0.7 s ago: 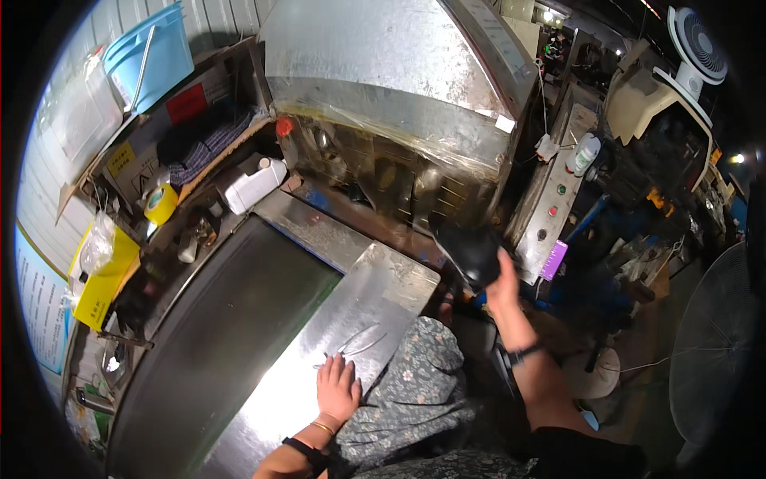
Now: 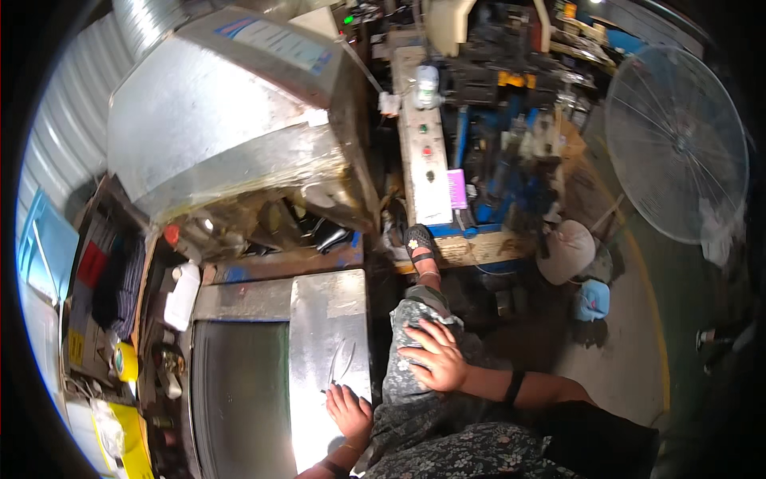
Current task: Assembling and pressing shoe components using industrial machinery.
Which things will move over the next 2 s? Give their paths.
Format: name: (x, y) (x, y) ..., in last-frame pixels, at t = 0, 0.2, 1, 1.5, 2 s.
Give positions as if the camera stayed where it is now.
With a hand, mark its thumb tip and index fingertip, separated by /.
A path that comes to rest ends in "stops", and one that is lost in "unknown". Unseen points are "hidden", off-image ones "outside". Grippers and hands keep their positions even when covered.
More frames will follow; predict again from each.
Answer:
black shoe: (323, 234) (323, 234) (335, 238) (323, 236) (308, 234)
left hand: (361, 403)/(344, 390) (359, 400)/(341, 387) (330, 233)/(321, 237) (332, 225)/(323, 222) (251, 364)/(232, 360)
right hand: (411, 368)/(401, 352) (421, 373)/(412, 357) (443, 378)/(433, 367) (441, 377)/(431, 367) (349, 367)/(327, 362)

